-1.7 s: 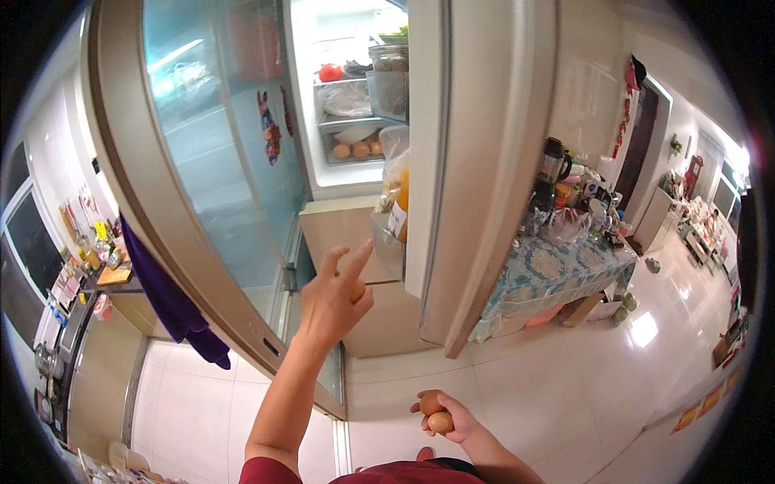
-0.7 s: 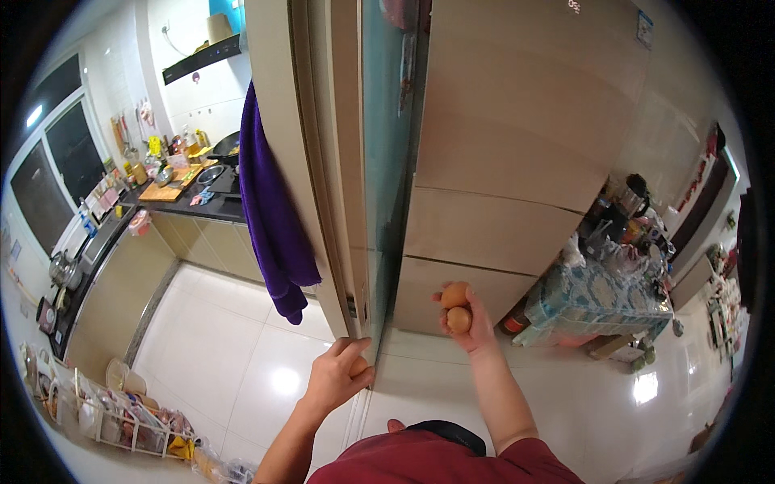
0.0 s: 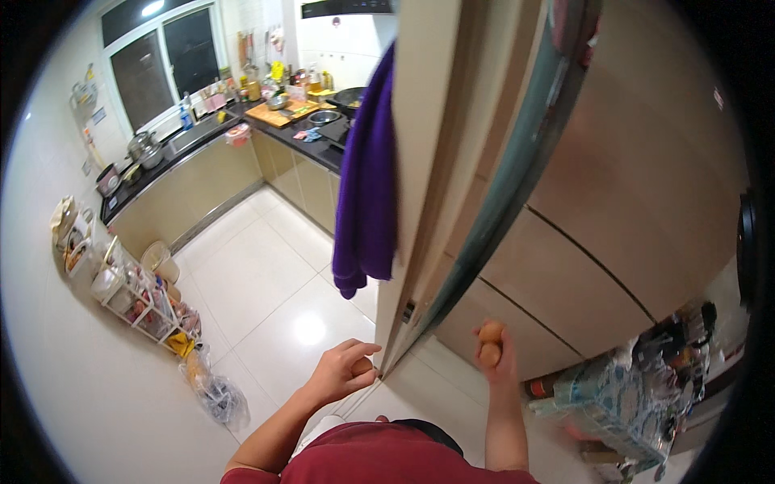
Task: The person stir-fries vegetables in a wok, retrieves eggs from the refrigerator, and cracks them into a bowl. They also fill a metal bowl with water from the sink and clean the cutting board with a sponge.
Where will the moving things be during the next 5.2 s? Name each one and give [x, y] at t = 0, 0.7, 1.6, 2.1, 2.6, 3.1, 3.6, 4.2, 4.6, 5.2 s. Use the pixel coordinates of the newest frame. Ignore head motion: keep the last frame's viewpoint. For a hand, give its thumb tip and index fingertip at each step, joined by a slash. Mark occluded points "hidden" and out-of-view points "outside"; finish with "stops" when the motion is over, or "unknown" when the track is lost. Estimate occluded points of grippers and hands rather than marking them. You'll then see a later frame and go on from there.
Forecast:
brown egg: [362, 367] [255, 286] [227, 181] [252, 145] [275, 128] [302, 125] [305, 125] [310, 126] [307, 126] [305, 121]
brown egg: [490, 333] [306, 319] [255, 163] [268, 136] [286, 121] [302, 125] [307, 122] [309, 119] stops
brown egg: [489, 353] [316, 342] [260, 179] [267, 150] [285, 132] hidden hidden hidden [302, 124] [300, 117]
left hand: [372, 371]/[374, 352] [269, 285]/[272, 285] [230, 185]/[234, 183] [256, 148]/[259, 149] [277, 133]/[279, 130] [301, 133]/[306, 125] [305, 136]/[312, 132] [304, 135]/[314, 127] [301, 136]/[313, 124] [298, 138]/[311, 121]
right hand: [504, 330]/[486, 324] [324, 324]/[317, 323] [265, 170]/[262, 175] [276, 143]/[277, 148] [290, 128]/[291, 133] [302, 136]/[311, 136] [307, 134]/[315, 133] [311, 131]/[316, 132] [305, 130]/[311, 130] [337, 118]/[346, 109]

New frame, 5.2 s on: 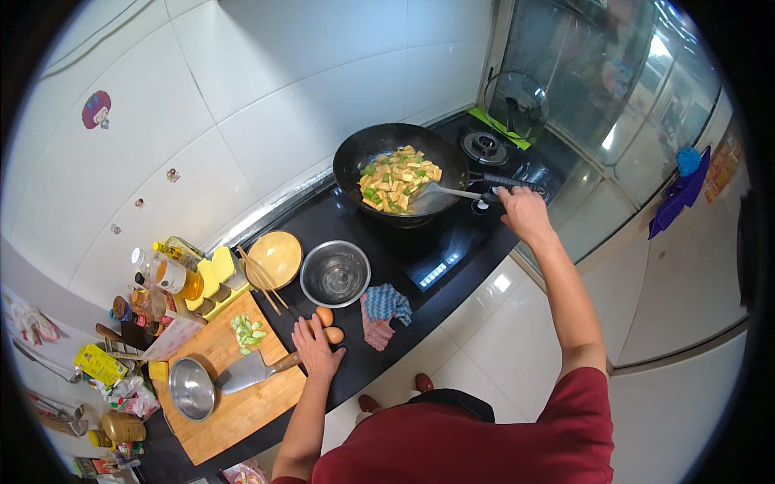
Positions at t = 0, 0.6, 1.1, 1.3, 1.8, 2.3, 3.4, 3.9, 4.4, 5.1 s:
metal spatula with black handle: [470, 195] [468, 159] [432, 168] [439, 177] [437, 166] [422, 147] [440, 172] [420, 147] [446, 170] [461, 177]
left hand: [342, 351]/[314, 315] [352, 357]/[318, 328] [348, 361]/[312, 337] [353, 354]/[319, 327] [354, 345]/[321, 317] [356, 348]/[322, 324] [359, 343]/[331, 318] [363, 350]/[336, 329] [376, 330]/[352, 314] [343, 298]/[348, 301]
right hand: [504, 216]/[501, 192] [489, 153]/[494, 157] [469, 175]/[461, 163] [487, 185]/[477, 171] [470, 172]/[471, 168] [445, 149]/[443, 150] [477, 178]/[468, 167] [443, 147]/[443, 151] [492, 172]/[472, 161] [512, 177]/[497, 171]

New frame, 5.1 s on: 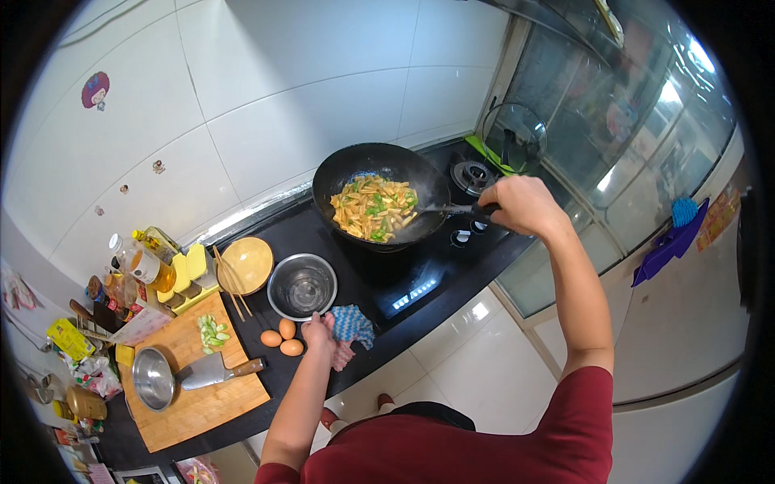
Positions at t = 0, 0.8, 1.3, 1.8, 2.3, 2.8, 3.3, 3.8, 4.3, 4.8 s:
metal spatula with black handle: [446, 209] [435, 226] stops
dark stainless steel bowl: [302, 287] [316, 296] [295, 324] [336, 308] [332, 282] [317, 290] stops
shiny stainless steel bowl: [154, 379] [154, 379] [154, 379] [154, 379] [154, 379] [156, 383] [123, 471] outside stops
left hand: [314, 310]/[318, 314] [319, 328]/[322, 325] [300, 359]/[304, 354] [291, 368]/[298, 367] [191, 416]/[197, 417] [175, 397]/[176, 395] [158, 483]/outside outside stops
right hand: [499, 216]/[484, 208] [475, 256]/[468, 235] [408, 291]/[414, 261] [364, 323]/[360, 323] [358, 288]/[357, 298] [285, 373]/[287, 373] [163, 439]/[163, 433] [143, 481]/[145, 473] outside/[127, 474] outside/[126, 477]

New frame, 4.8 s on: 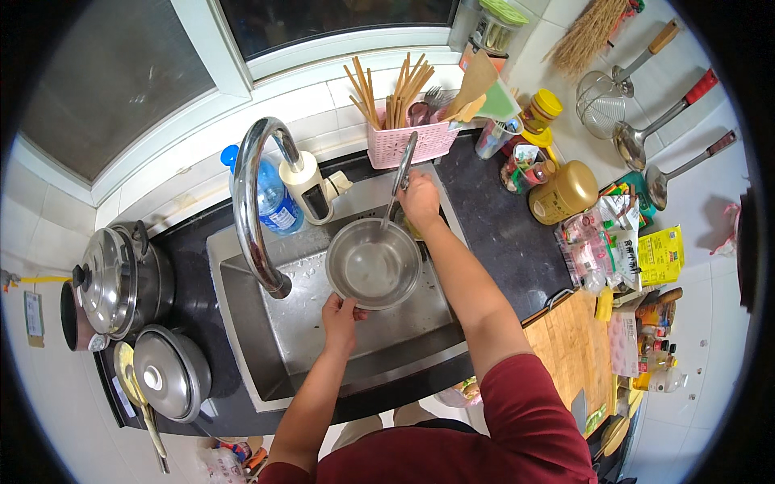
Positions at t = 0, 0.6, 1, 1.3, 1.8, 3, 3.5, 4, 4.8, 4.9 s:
shiny stainless steel bowl: [373, 264] [373, 278] [371, 281] [370, 281] [365, 283] [548, 449] outside outside outside outside
left hand: [353, 298]/[355, 295] [353, 306]/[354, 304] [352, 307]/[352, 306] [350, 308]/[351, 306] [348, 313]/[349, 312] [492, 414]/[497, 415] [589, 482]/outside [638, 478]/[636, 478] outside outside
right hand: [399, 192]/[412, 180] [409, 191]/[408, 183] [400, 191]/[410, 181] [400, 186]/[410, 178] [409, 178]/[421, 175] [523, 466]/[523, 459] outside outside outside outside

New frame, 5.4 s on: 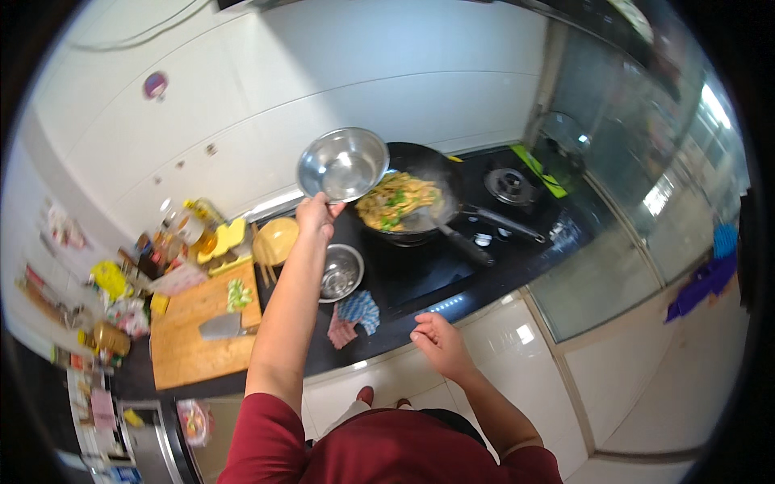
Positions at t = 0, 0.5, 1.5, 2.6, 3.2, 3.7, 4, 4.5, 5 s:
metal spatula with black handle: [446, 230] [446, 230] [446, 230] [477, 174] [417, 175] [450, 192] [431, 200] [408, 187] [432, 171]
shiny stainless steel bowl: [343, 165] [256, 260] [246, 315] [284, 310] [272, 311] [282, 292] [284, 293] [281, 299] [290, 295]
left hand: [325, 197]/[325, 195] [252, 299]/[251, 295] [233, 344]/[233, 342] [277, 348]/[277, 344] [266, 349]/[266, 346] [270, 329]/[271, 324] [271, 330]/[272, 325] [270, 336]/[270, 333] [278, 333]/[279, 327]
right hand: [414, 336]/[417, 321] [344, 346]/[345, 333] [268, 372]/[273, 361] [501, 176]/[506, 179] [436, 181]/[428, 171] [489, 202]/[470, 187] [470, 209]/[458, 193] [440, 197]/[425, 188] [447, 181]/[443, 171]

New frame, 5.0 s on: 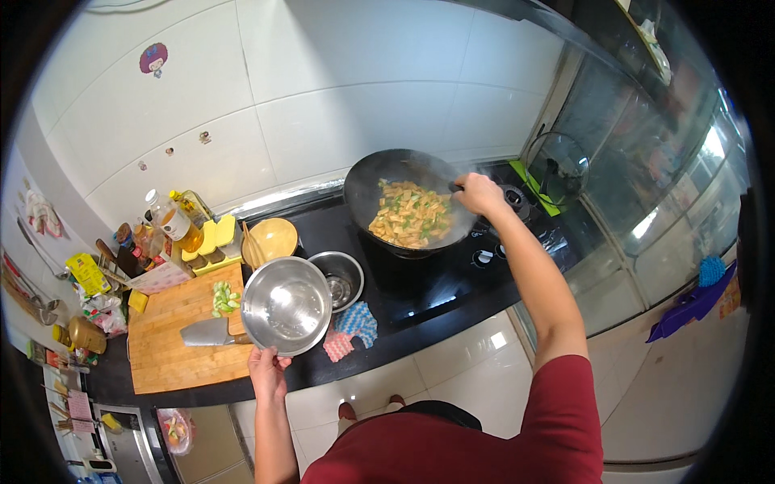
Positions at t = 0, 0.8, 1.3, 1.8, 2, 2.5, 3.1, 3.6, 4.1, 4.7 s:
metal spatula with black handle: [443, 185] [430, 216] [462, 215] [454, 194] [451, 227] [446, 248] [450, 254] [450, 254] [450, 254] hidden
shiny stainless steel bowl: [286, 306] [292, 298] [287, 299] [282, 300] [278, 302] [279, 303] [293, 350] [283, 383] [176, 400] hidden
left hand: [272, 346]/[274, 340] [274, 338]/[275, 333] [269, 338]/[271, 335] [265, 338]/[267, 335] [261, 340]/[263, 336] [258, 340]/[261, 335] [264, 381]/[267, 378] [260, 416]/[262, 411] [176, 435]/[173, 428] unknown
right hand: [458, 197]/[454, 186] [467, 225]/[463, 218] [504, 218]/[492, 209] [485, 211]/[483, 202] [491, 240]/[483, 232] [477, 283]/[474, 254] [302, 309]/[299, 294] [284, 327]/[291, 324] [200, 376]/[213, 377] [118, 463]/[101, 455]

